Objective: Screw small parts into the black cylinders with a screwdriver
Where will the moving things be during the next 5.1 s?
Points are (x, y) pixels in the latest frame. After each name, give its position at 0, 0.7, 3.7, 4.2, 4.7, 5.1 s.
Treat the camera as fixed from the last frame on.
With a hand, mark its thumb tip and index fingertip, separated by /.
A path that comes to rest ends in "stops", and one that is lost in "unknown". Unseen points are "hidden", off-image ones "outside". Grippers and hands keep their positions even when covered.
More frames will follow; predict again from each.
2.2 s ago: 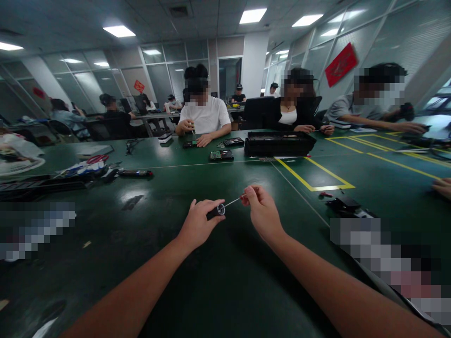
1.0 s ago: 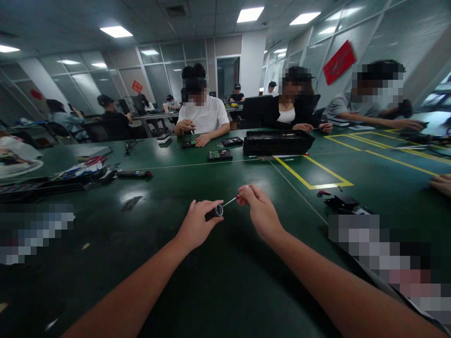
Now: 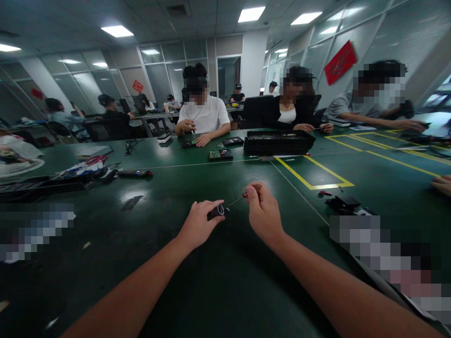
black cylinder with silver rim: (217, 211) (222, 217) hidden hidden (65, 232) (150, 206)
left hand: (222, 217)/(224, 202) (232, 221)/(229, 219) unknown

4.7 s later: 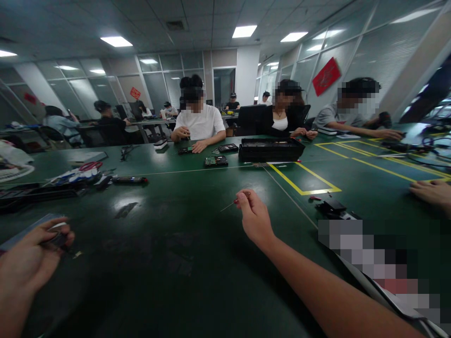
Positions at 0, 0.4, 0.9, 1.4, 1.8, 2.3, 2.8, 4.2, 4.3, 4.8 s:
black cylinder with silver rim: (56, 241) (146, 213) (209, 213) (207, 216) (208, 218) (210, 219) (209, 218) (210, 221) (209, 219) (206, 215)
small red-handled screwdriver: (235, 202) (234, 205) (234, 211) (229, 207) (229, 207) (233, 204) (229, 208) (232, 210) (232, 210) (228, 208)
left hand: (65, 236)/(63, 223) (149, 206)/(152, 197) (214, 220)/(216, 205) (210, 222)/(214, 208) (213, 224)/(217, 209) (214, 225)/(218, 209) (213, 223)/(217, 208) (213, 225)/(218, 211) (214, 224)/(218, 210) (210, 220)/(214, 205)
right hand: (240, 194)/(235, 199) (235, 195)/(231, 199) (231, 199)/(234, 209) (232, 201)/(229, 201) (231, 201)/(231, 203) (235, 193)/(236, 201) (229, 202)/(234, 208) (234, 201)/(228, 197) (233, 198)/(229, 200) (231, 203)/(230, 200)

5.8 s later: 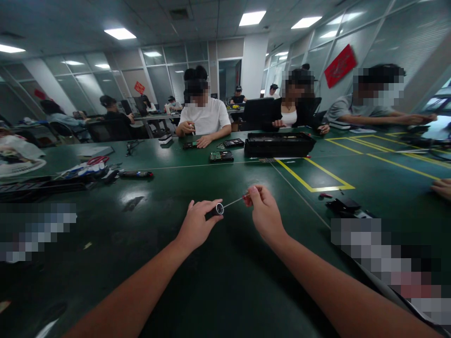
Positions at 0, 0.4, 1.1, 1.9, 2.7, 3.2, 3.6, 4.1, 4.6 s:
right hand: (251, 187)/(246, 193) (242, 190)/(241, 197) (243, 194)/(236, 190) (253, 186)/(250, 192) (248, 192)/(246, 195) (245, 194)/(242, 198) (250, 191)/(247, 195) (246, 195)/(244, 199) (245, 194)/(242, 198)

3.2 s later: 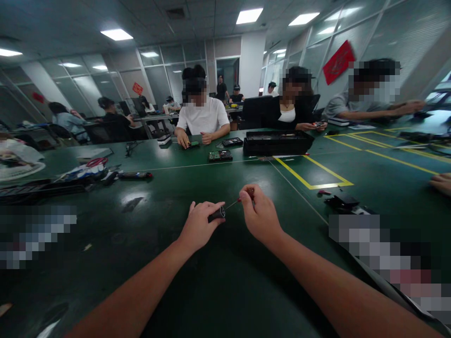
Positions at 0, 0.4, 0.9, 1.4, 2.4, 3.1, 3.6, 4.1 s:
black cylinder with silver rim: (217, 214) (217, 212) (216, 212) (218, 213) (229, 204) (195, 196) (114, 211) (83, 226)
small red-handled screwdriver: (239, 200) (243, 197) (241, 201) (241, 199) (247, 194) (242, 198) (240, 200) (239, 200)
left hand: (221, 218)/(225, 204) (221, 217)/(224, 202) (222, 218)/(224, 202) (223, 218)/(224, 202) (235, 209)/(236, 202) (203, 196)/(205, 192) (116, 202)/(123, 198) (86, 216)/(88, 213)
right hand: (242, 192)/(240, 196) (247, 190)/(245, 193) (244, 194)/(241, 198) (243, 192)/(240, 196) (251, 189)/(248, 190) (246, 191)/(243, 194) (244, 192)/(240, 195) (243, 193)/(240, 196)

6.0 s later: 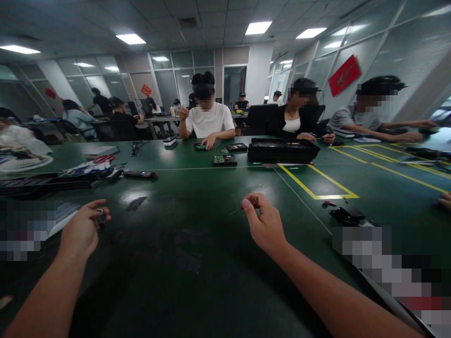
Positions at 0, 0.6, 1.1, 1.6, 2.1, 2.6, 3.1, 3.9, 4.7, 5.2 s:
black cylinder with silver rim: (100, 217) (179, 203) (222, 217) (221, 217) (221, 219) (219, 216) stops
small red-handled screwdriver: (242, 207) (242, 213) (250, 205) (245, 207) (246, 205) (241, 209) (242, 209) (244, 210) (251, 204) (247, 204)
left hand: (105, 212)/(105, 203) (189, 208)/(188, 199) (226, 225)/(230, 211) (226, 225)/(230, 209) (226, 226)/(230, 211) (224, 223)/(227, 208) stops
right hand: (245, 201)/(243, 205) (239, 203)/(240, 209) (256, 197)/(251, 199) (248, 199)/(246, 201) (247, 195)/(248, 201) (239, 202)/(250, 212) (245, 203)/(242, 207) (248, 199)/(242, 195) (259, 191)/(253, 199) (252, 192)/(248, 199)

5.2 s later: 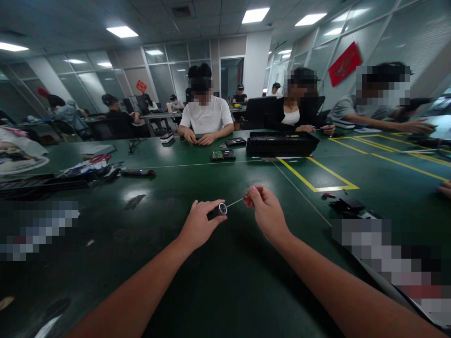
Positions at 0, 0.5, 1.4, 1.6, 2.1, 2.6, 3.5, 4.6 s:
right hand: (250, 186)/(246, 193) (244, 188)/(250, 200) (247, 187)/(251, 199) (246, 191)/(245, 193) (247, 194)/(239, 192) (243, 194)/(241, 193) (247, 189)/(244, 196) (249, 187)/(246, 193)

